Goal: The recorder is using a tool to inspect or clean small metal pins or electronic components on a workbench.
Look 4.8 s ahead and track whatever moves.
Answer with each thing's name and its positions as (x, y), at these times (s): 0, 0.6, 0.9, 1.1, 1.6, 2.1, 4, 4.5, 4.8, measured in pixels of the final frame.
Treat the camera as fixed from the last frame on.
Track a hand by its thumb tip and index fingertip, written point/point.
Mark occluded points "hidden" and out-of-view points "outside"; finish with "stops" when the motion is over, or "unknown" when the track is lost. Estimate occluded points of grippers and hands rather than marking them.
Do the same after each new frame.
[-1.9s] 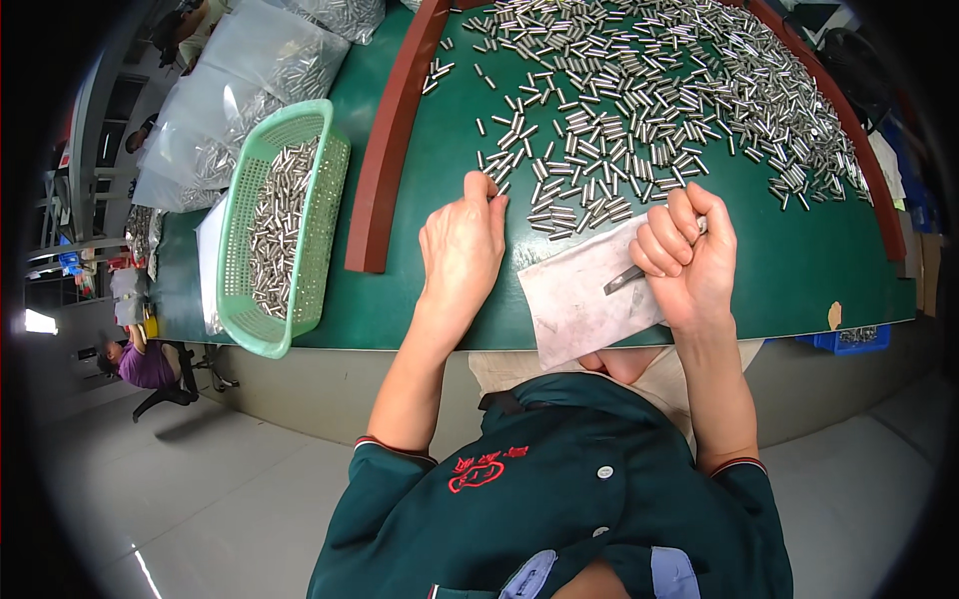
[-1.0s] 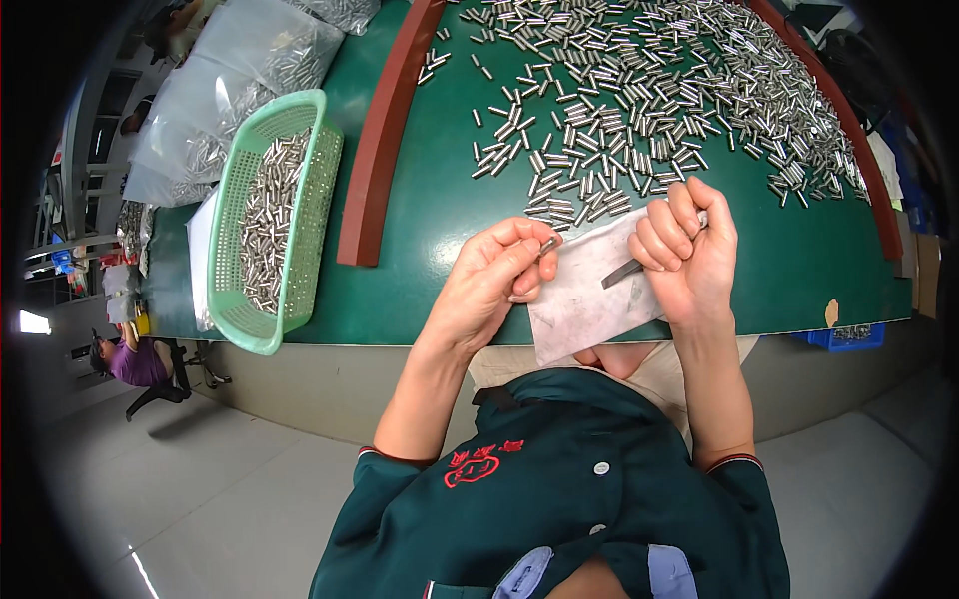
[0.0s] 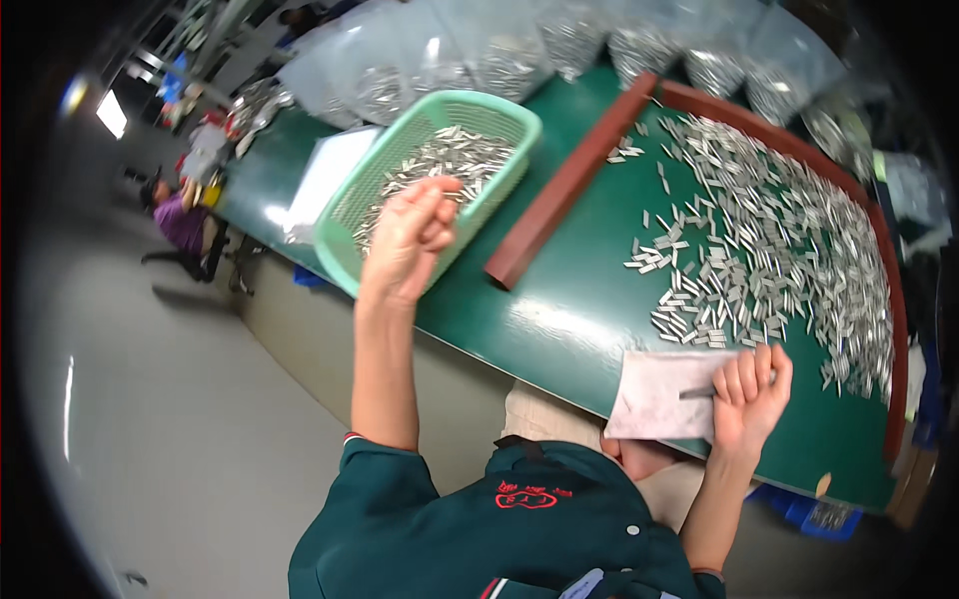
left hand: (431, 191)/(447, 183) (386, 185)/(388, 178) (406, 213)/(383, 189) (533, 263)/(533, 249) (647, 336)/(652, 330) (659, 345)/(665, 334) (620, 299)/(620, 285) (622, 279)/(645, 267) (613, 291)/(633, 278)

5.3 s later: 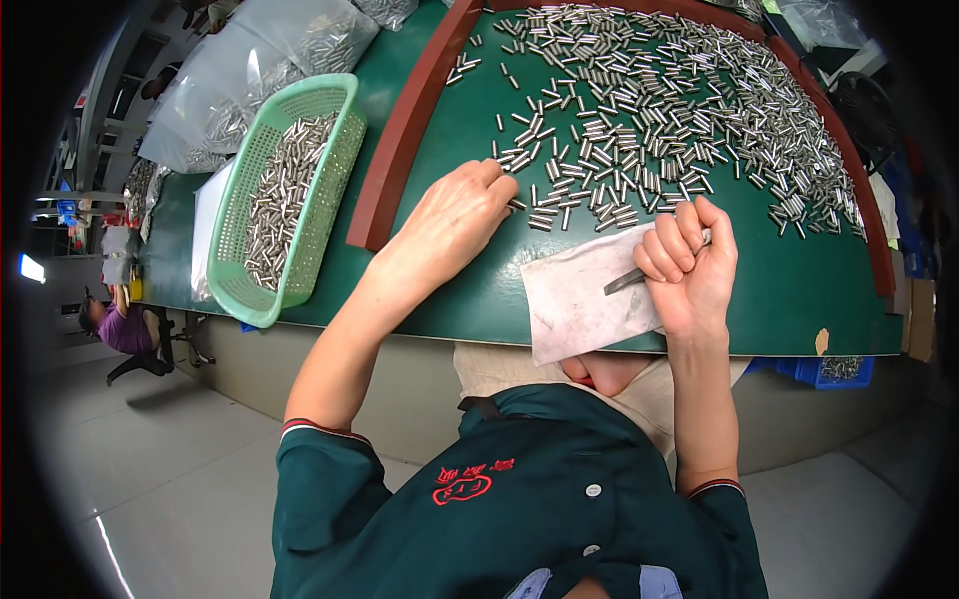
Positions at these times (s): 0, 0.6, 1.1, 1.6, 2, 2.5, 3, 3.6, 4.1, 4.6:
small bunch of metal pins: hidden hidden (541, 167) (601, 168) (601, 181) (594, 173) (584, 177) (531, 154) hidden hidden
small metal pin: hidden hidden hidden hidden hidden hidden hidden hidden (544, 223) (568, 240)
left hand: (499, 210)/(499, 196) (515, 208)/(535, 190) (524, 193)/(538, 180) (597, 169)/(613, 170) (591, 184)/(609, 178) (592, 179)/(608, 170) (569, 160)/(610, 179) (531, 120)/(547, 138) (526, 231)/(524, 217) (554, 245)/(551, 236)
right hand: (698, 200)/(699, 246) (700, 203)/(696, 257) (701, 232)/(675, 282) (698, 235)/(676, 287) (694, 243)/(672, 294) (694, 241)/(673, 291) (699, 240)/(678, 292) (703, 237)/(682, 287) (704, 238)/(683, 288) (706, 229)/(685, 282)

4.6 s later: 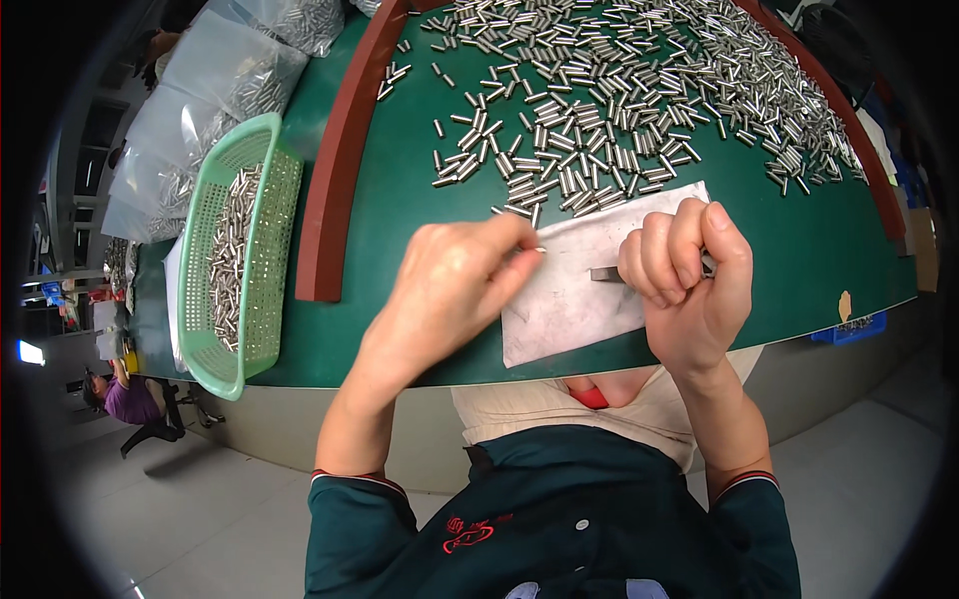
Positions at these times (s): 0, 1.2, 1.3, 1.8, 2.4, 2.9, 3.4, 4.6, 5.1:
small metal pin: (539, 249) (584, 277) (587, 277) (534, 229) (518, 233) (497, 225) hidden hidden hidden
left hand: (524, 258)/(518, 247) (568, 281)/(555, 280) (572, 283)/(557, 282) (518, 225)/(537, 229) (506, 213)/(522, 224) (476, 194)/(506, 218) (499, 224)/(478, 218) (565, 294)/(559, 287) (563, 293)/(559, 288)
right hand: (707, 204)/(692, 276) (700, 187)/(678, 270) (689, 188)/(669, 273) (651, 267)/(634, 320) (698, 213)/(678, 283) (706, 209)/(685, 278) unknown

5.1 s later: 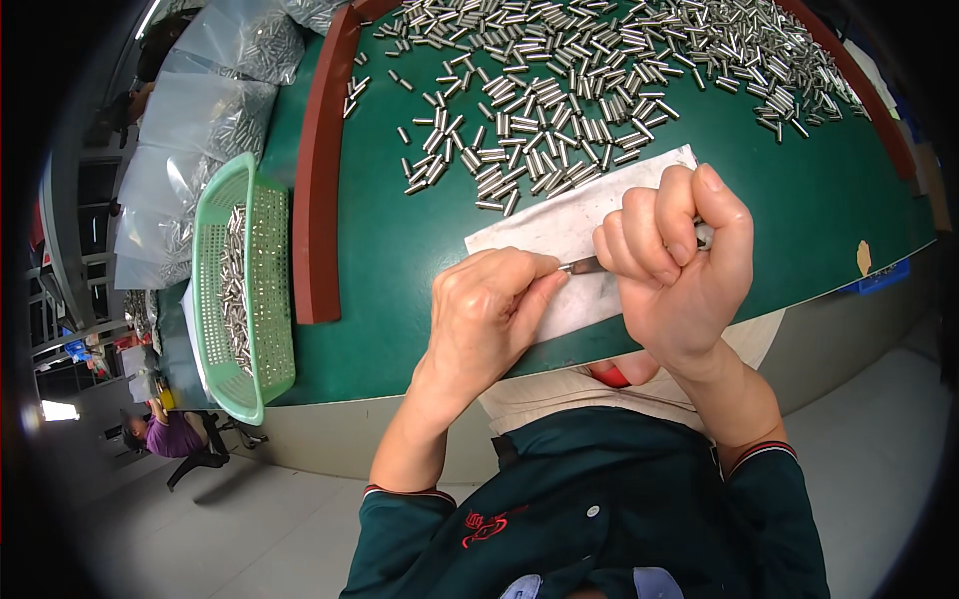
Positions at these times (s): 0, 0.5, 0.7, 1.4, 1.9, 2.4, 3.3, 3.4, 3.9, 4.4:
small bunch of metal pins: hidden hidden hidden (454, 250) (453, 279) (415, 247) hidden hidden hidden hidden
small metal pin: (565, 267) (564, 268) (563, 269) (488, 238) (469, 231) hidden hidden hidden hidden hidden
small metal pin: hidden hidden hidden hidden hidden hidden (475, 219) (483, 220) (513, 219) hidden
left hand: (550, 280)/(544, 276) (550, 282)/(544, 277) (550, 282)/(544, 277) (487, 244)/(492, 246) (450, 224)/(481, 212) (456, 217)/(463, 234) (484, 226)/(473, 229) (473, 224)/(467, 223) (497, 219)/(513, 207) (552, 286)/(546, 273)
right hand: (698, 163)/(689, 253) (691, 162)/(680, 252) (688, 158)/(680, 248) (666, 163)/(658, 250) (670, 164)/(666, 249) unknown

